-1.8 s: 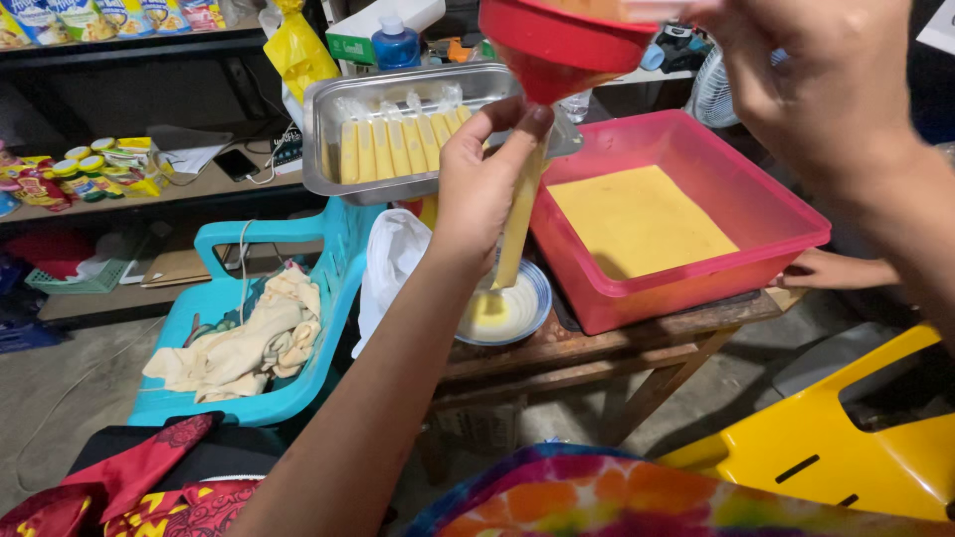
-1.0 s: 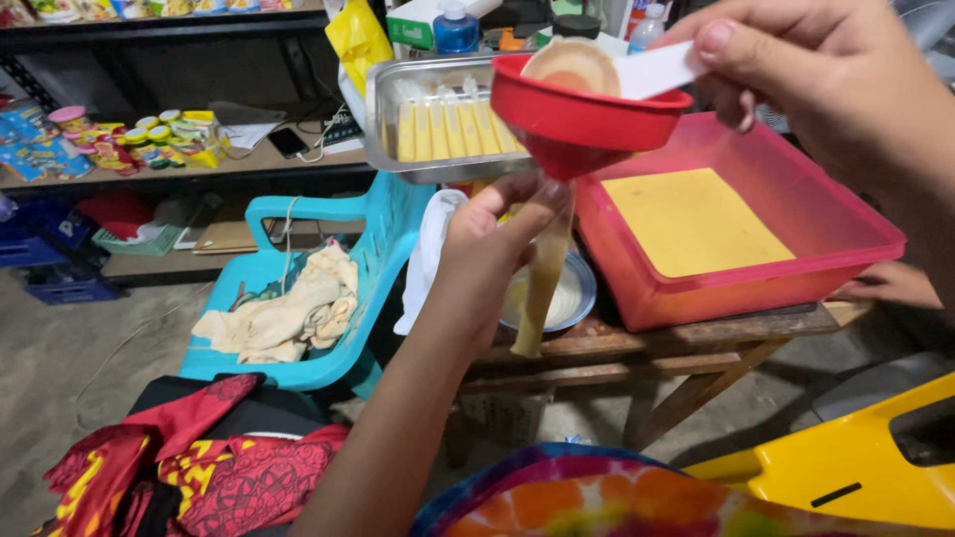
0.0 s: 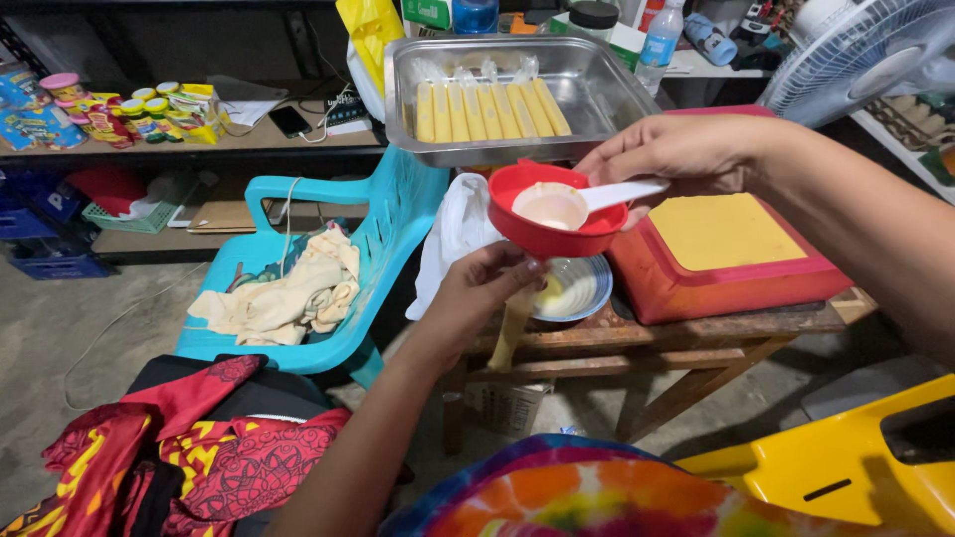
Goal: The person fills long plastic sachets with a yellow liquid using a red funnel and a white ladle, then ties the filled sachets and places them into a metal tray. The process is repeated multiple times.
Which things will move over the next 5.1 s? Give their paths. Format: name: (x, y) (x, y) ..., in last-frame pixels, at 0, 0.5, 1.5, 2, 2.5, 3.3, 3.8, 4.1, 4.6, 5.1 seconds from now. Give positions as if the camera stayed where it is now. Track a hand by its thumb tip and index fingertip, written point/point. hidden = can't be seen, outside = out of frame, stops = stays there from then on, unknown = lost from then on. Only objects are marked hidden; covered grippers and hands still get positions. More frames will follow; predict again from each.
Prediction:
red plastic funnel: (557, 219) (564, 191) (559, 267) (529, 242) stops
white plastic ladle: (577, 201) (587, 177) (566, 260) (540, 233) stops
long sachet filled with yellow liquid: (512, 324) (513, 313) (470, 308) (457, 305) (461, 247) (491, 186) (502, 189) (503, 169) (481, 217) (489, 200)
left hand: (534, 266)/(543, 259) (529, 259)/(538, 253) (469, 251)/(463, 216) (465, 233)/(453, 189) (470, 171)/(445, 118) (496, 80)/(522, 117) (521, 58)/(532, 118) (434, 50)/(464, 80) (419, 148)/(427, 155) (431, 141)/(444, 145)
right hand: (600, 177)/(575, 185) (602, 161)/(578, 167) (570, 231)/(556, 230) (480, 227)/(460, 216) (491, 148)/(463, 136) outside outside (573, 47)/(532, 111) (522, 240)/(531, 219) (513, 252)/(523, 227)

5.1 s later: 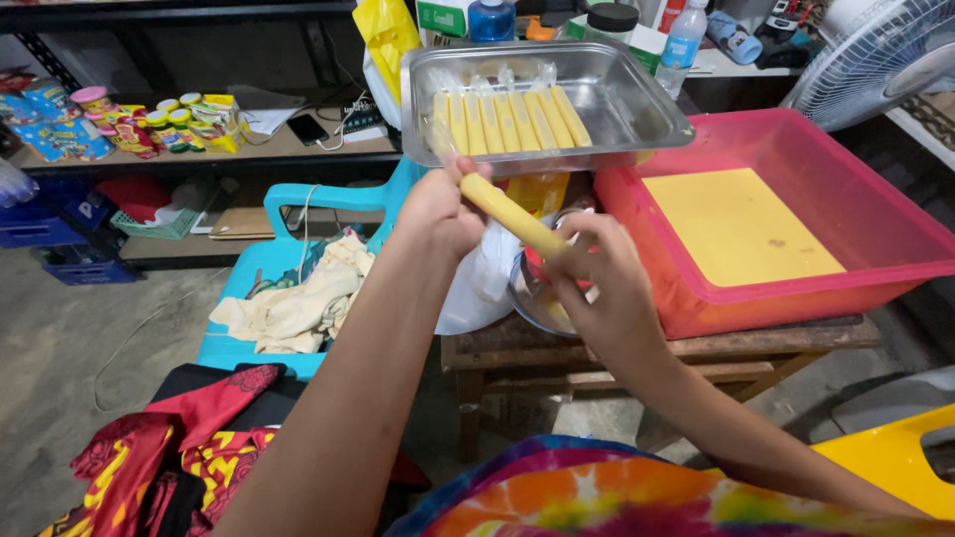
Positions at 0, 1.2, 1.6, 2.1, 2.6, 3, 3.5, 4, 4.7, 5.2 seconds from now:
long sachet filled with yellow liquid: (512, 216) (470, 258) (488, 259) (466, 240) (477, 300) (482, 297) (485, 290) hidden hidden (484, 308)
left hand: (450, 153)/(463, 158) (545, 156)/(548, 187) (462, 149)/(489, 155) (496, 223)/(500, 226) (472, 264)/(491, 266) (471, 259)/(491, 270) (472, 261)/(483, 261) (472, 259)/(492, 261) (467, 255)/(490, 253) (470, 262)/(484, 267)
right hand: (541, 275)/(552, 250) (554, 123)/(534, 138) (515, 174)/(508, 172) (478, 210)/(481, 209) (495, 271)/(490, 256) (485, 271)/(489, 266) (481, 266)/(482, 264) (478, 266)/(482, 268) (475, 261)/(474, 251) (477, 270)/(484, 268)

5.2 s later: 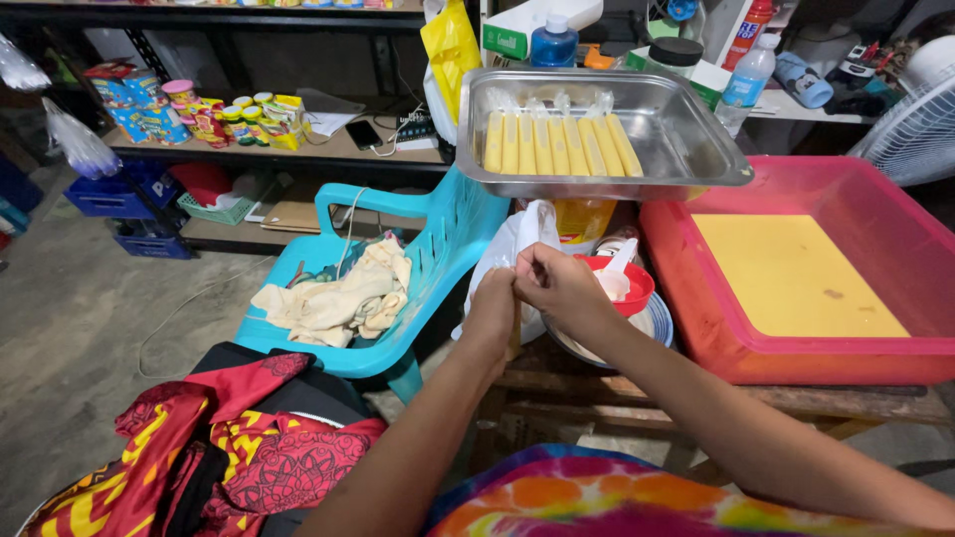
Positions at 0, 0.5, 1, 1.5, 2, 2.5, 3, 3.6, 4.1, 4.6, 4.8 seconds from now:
left hand: (508, 275)/(521, 281) (514, 265)/(519, 273) (508, 269)/(492, 269) (515, 275)/(506, 270) (516, 279)/(510, 282) (513, 272)/(523, 277) (515, 275)/(524, 275) (519, 273)/(516, 262) (527, 281)/(520, 274) stops
right hand: (515, 283)/(521, 282) (520, 270)/(521, 266) (514, 279)/(522, 276) (518, 274)/(522, 270) (517, 281)/(523, 278) (521, 277)/(521, 275) (529, 275)/(523, 272) (523, 271)/(524, 270) (529, 257)/(533, 255) (520, 247)/(519, 254) (519, 241)/(521, 247)

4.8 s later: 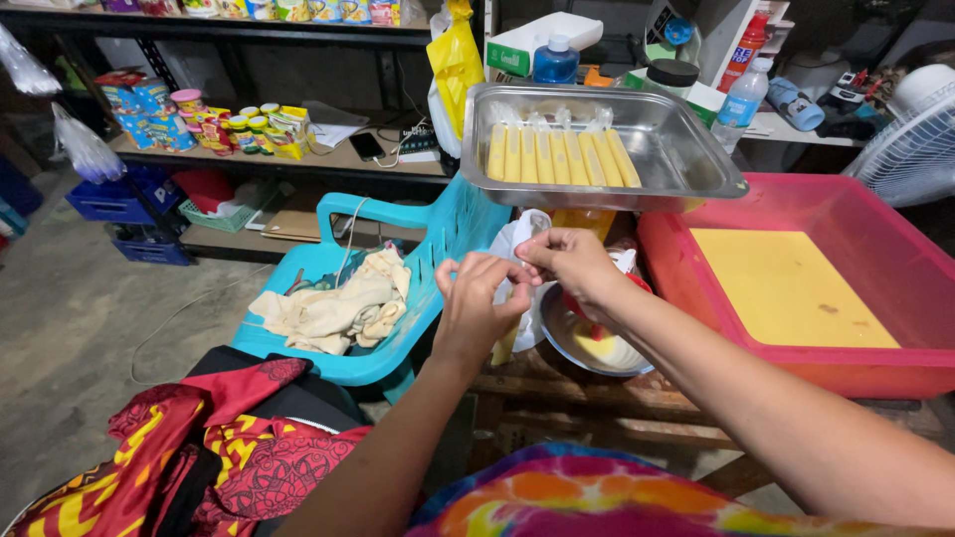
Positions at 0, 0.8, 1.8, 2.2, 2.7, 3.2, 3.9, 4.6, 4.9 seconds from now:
long sachet filled with yellow liquid: (504, 331) (515, 299) (650, 156) (642, 150) (636, 156) stops
empty clear plastic sachet: hidden hidden hidden hidden hidden hidden (555, 209) (531, 203) (548, 237)
white plastic bag: (518, 246) (518, 246) (543, 253) (538, 257) (516, 275) stops
left hand: (527, 290)/(522, 286) (515, 243)/(507, 250) (545, 248)/(527, 230) (523, 265)/(519, 244) (496, 254)/(498, 240) (489, 264)/(497, 245) (557, 189)/(537, 165) (478, 151)/(486, 167) (466, 200)/(463, 198)
right hand: (522, 250)/(525, 256) (540, 243)/(533, 224) (649, 155)/(657, 166) (645, 143)/(635, 140) (519, 314)/(516, 317) (520, 285)/(523, 279) (578, 209)/(572, 215) (594, 205)/(581, 211) (574, 223)/(575, 214)

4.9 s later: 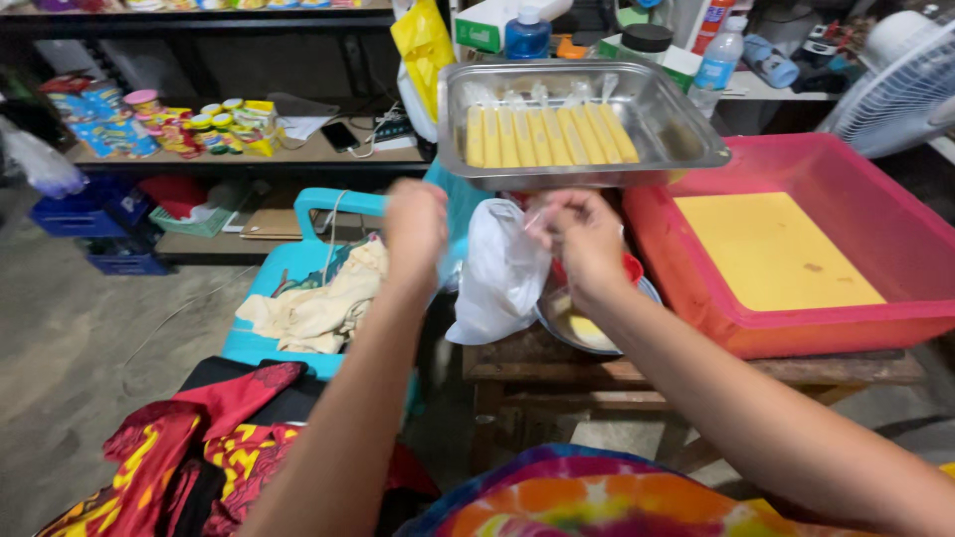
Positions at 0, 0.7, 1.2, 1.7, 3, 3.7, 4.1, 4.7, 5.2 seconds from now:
empty clear plastic sachet: (525, 227) (475, 243) (496, 221) (520, 223) (507, 335) (523, 330) (558, 326) (526, 340) (517, 350)
left hand: (437, 195)/(434, 193) (450, 223)/(415, 191) (457, 208)/(424, 190) (439, 203)/(396, 192) (486, 251)/(469, 249) (523, 263)/(518, 286) (517, 257)/(513, 273) (510, 273)/(510, 286) (510, 300)/(516, 311)
right hand: (549, 210)/(550, 201) (503, 239)/(505, 251) (569, 160)/(522, 181) (542, 199)/(536, 202) (514, 270)/(506, 283) (539, 263)/(540, 285) (551, 261)/(550, 280) (524, 271)/(524, 282) (525, 304)/(526, 304)

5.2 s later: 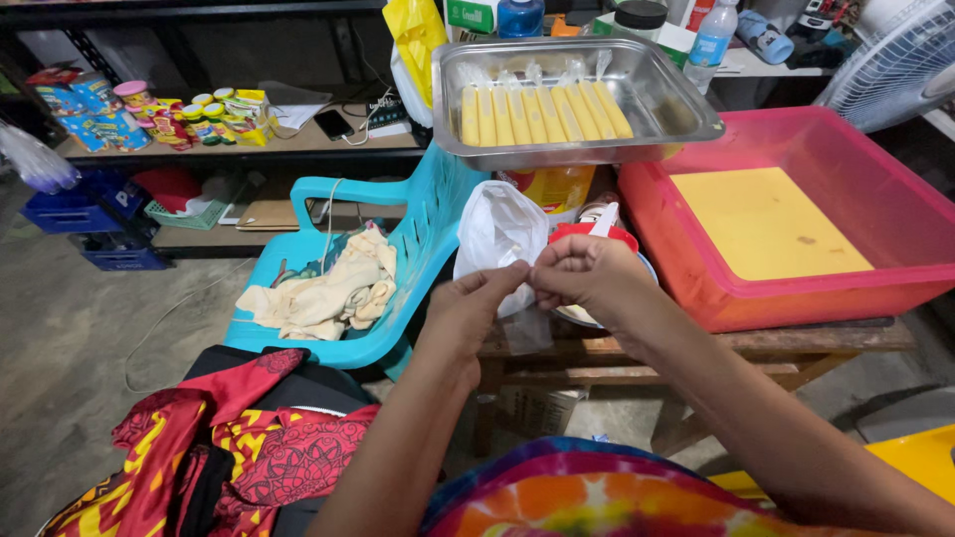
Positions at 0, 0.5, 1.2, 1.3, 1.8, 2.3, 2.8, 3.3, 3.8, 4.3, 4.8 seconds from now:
red plastic funnel: (594, 243) (594, 243) (594, 243) (594, 243) (594, 243) (594, 243) (594, 243) (592, 251) (641, 231) (661, 220) (681, 209)
white plastic ladle: (603, 224) (603, 224) (603, 224) (603, 224) (603, 224) (603, 224) (601, 234) (600, 238) (645, 213) (662, 196) (682, 176)
empty clear plastic sachet: (525, 316) (531, 314) (529, 321) (528, 321) (528, 321) (526, 313) (523, 311) (529, 318) (555, 325) (571, 326) (577, 323)
left hand: (519, 267)/(524, 279) (523, 273)/(522, 284) (525, 273)/(503, 251) (526, 281)/(513, 261) (520, 296)/(519, 256) (527, 286)/(521, 256) (535, 269)/(531, 253) (541, 273)/(540, 257) (570, 288)/(569, 276) (607, 287)/(601, 276) (612, 269)/(618, 261)
right hand: (534, 271)/(534, 272) (535, 268)/(533, 280) (532, 277)/(525, 286) (531, 282)/(528, 289) (536, 263)/(532, 282) (536, 259)/(535, 269) (567, 241)/(565, 231) (632, 241)/(625, 261) (694, 229)/(672, 243) (711, 212)/(689, 231) (717, 200)/(688, 223)

